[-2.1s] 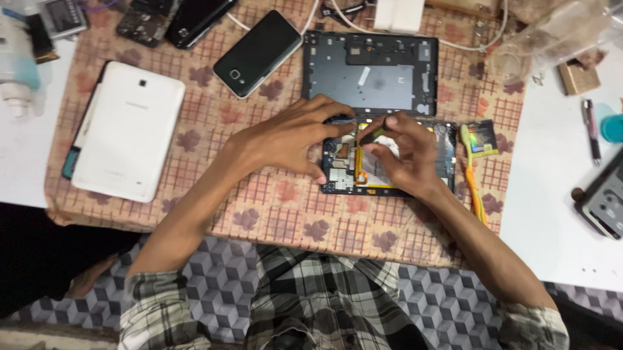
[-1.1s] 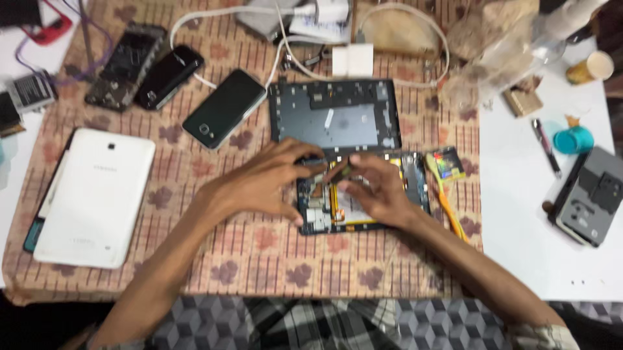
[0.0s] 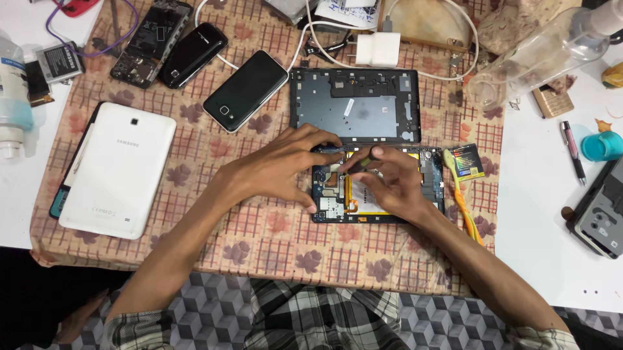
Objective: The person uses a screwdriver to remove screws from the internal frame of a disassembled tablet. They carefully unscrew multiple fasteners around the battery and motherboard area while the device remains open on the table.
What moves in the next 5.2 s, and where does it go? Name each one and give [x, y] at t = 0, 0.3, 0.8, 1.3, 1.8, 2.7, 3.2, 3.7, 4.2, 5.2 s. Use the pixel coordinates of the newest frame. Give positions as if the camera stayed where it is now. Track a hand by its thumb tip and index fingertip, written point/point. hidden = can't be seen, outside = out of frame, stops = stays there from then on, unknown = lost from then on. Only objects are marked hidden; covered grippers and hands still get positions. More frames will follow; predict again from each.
right hand: [353, 179]/[370, 151] [352, 180]/[372, 151] [357, 181]/[379, 151] [352, 181]/[367, 154] [349, 191]/[370, 160] [360, 174]/[381, 152] [359, 174]/[378, 154] [358, 179]/[375, 161] [351, 183]/[363, 168] [355, 179]/[376, 158]

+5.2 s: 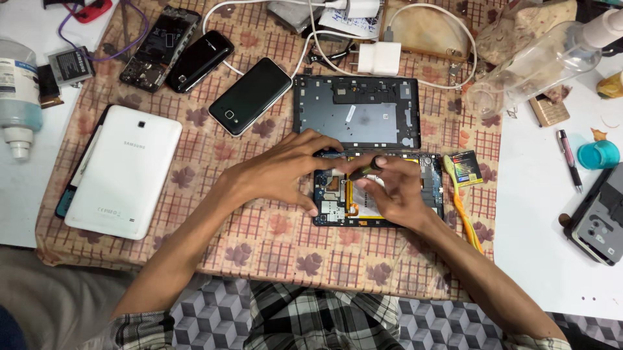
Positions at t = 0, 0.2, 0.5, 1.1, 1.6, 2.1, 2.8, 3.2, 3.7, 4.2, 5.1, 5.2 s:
black and green precision screwdriver: [364, 170] [365, 172] [364, 173] [371, 166] [378, 161] [383, 158] [389, 156] [388, 156] [378, 168] [361, 195] [382, 165] [386, 160]
left hand: [307, 221]/[345, 169] [307, 222]/[340, 164] [307, 222]/[341, 166] [307, 222]/[342, 166] [337, 190]/[342, 182] [331, 177]/[345, 175] [311, 139]/[311, 136] [315, 130]/[316, 127] [329, 179]/[333, 155] [316, 224]/[346, 175] [329, 207]/[342, 169] [336, 196]/[346, 163]
right hand: [356, 184]/[376, 163] [350, 186]/[376, 163] [351, 186]/[377, 164] [365, 179]/[390, 158] [370, 174]/[403, 147] [376, 168]/[412, 141] [379, 167]/[415, 140] [379, 167]/[414, 137] [371, 182]/[394, 148] [359, 213]/[370, 178] [374, 175]/[409, 148] [380, 170]/[417, 143]

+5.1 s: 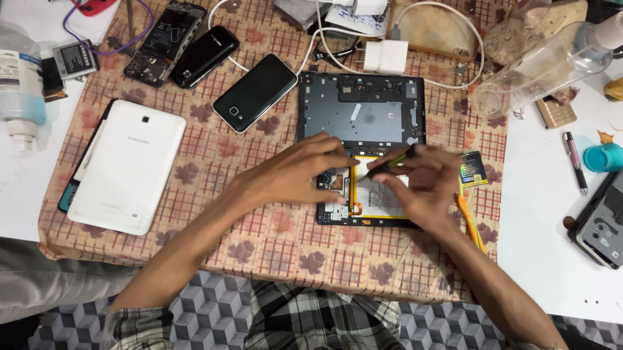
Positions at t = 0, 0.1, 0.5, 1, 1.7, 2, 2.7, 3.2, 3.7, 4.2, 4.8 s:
black and green precision screwdriver: [388, 164] [393, 158] [393, 155] [400, 155] [403, 156] [403, 158] [407, 157] [406, 157] [407, 157] [406, 158] [383, 161]
left hand: [333, 206]/[347, 166] [341, 195]/[352, 160] [347, 191]/[352, 164] [354, 189]/[357, 173] [354, 187]/[356, 178] [354, 188]/[354, 179] [355, 186]/[355, 178] [355, 187]/[355, 179] [356, 186]/[356, 179] [356, 191]/[356, 178] [329, 204]/[344, 159]
right hand: [380, 174]/[417, 147] [386, 168]/[426, 142] [385, 165]/[423, 137] [389, 163]/[435, 135] [391, 166]/[441, 137] [391, 168]/[441, 141] [395, 167]/[447, 143] [394, 168]/[446, 144] [395, 168]/[447, 144] [394, 168]/[447, 144] [377, 171]/[412, 146]

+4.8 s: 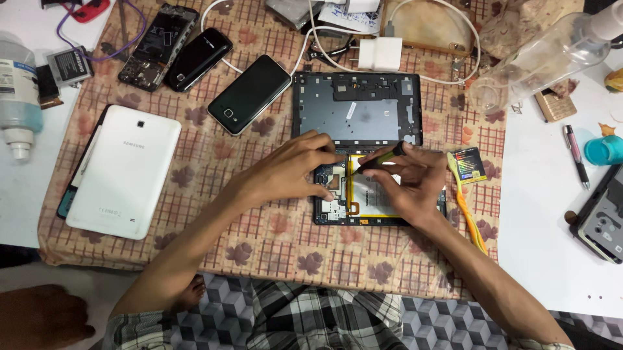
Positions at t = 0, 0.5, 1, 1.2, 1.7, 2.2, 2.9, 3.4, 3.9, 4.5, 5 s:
black and green precision screwdriver: [378, 160] [373, 165] [357, 184] [351, 185] [356, 182] [353, 184] [353, 179] [355, 176] [358, 170] [355, 179] [354, 180]
left hand: [325, 205]/[340, 160] [325, 205]/[340, 161] [326, 204]/[344, 163] [326, 202]/[343, 164] [326, 204]/[337, 172] [326, 205]/[343, 168] [324, 205]/[340, 170] [326, 206]/[342, 167] [324, 207]/[342, 170] [324, 205]/[334, 172] [325, 206]/[338, 168]
right hand: [373, 170]/[406, 145] [369, 173]/[385, 145] [358, 179]/[358, 175] [346, 195]/[354, 184] [352, 198]/[368, 183] [347, 186]/[356, 175] [337, 196]/[357, 176] [343, 187]/[361, 168] [349, 181]/[362, 159] [347, 195]/[358, 179] [337, 187]/[357, 173]

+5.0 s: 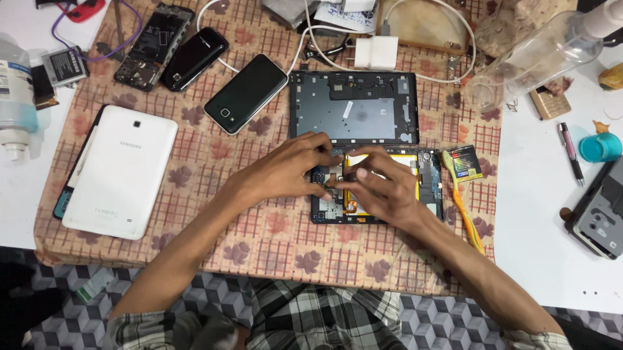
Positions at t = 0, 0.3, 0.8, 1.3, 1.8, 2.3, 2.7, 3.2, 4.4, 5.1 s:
black and green precision screwdriver: [353, 177] [349, 181] [353, 176] [352, 175] [365, 174] [364, 170] [354, 178] [354, 174] [352, 172] [349, 174]
right hand: [336, 185]/[356, 170] [344, 184]/[344, 173] [335, 186]/[347, 163] [344, 183]/[359, 171] [348, 184]/[378, 162] [348, 181]/[377, 158] [356, 180]/[359, 173] [341, 194]/[355, 170] [332, 184]/[344, 161] [344, 183]/[355, 170]

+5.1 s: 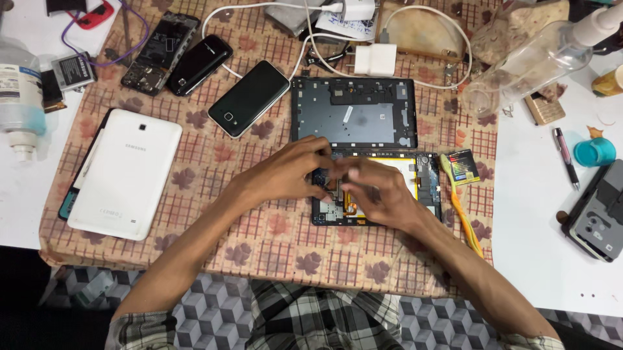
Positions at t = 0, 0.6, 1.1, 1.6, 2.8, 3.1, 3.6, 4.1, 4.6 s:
black and green precision screwdriver: [349, 177] [353, 170] [391, 148] [380, 133] [369, 113] [389, 118] [392, 124] stops
left hand: [322, 208]/[328, 177] [325, 182]/[332, 150] [316, 136]/[314, 130] [300, 130]/[298, 128] [314, 138]/[313, 128] [337, 169]/[341, 145] [345, 165]/[346, 157] stops
right hand: [344, 186]/[354, 173] [342, 181]/[362, 161] [373, 161]/[420, 135] [367, 142]/[406, 110] [359, 122]/[401, 88] [379, 124]/[426, 92] [383, 131]/[428, 101] [383, 132]/[432, 101] [383, 134]/[430, 107]

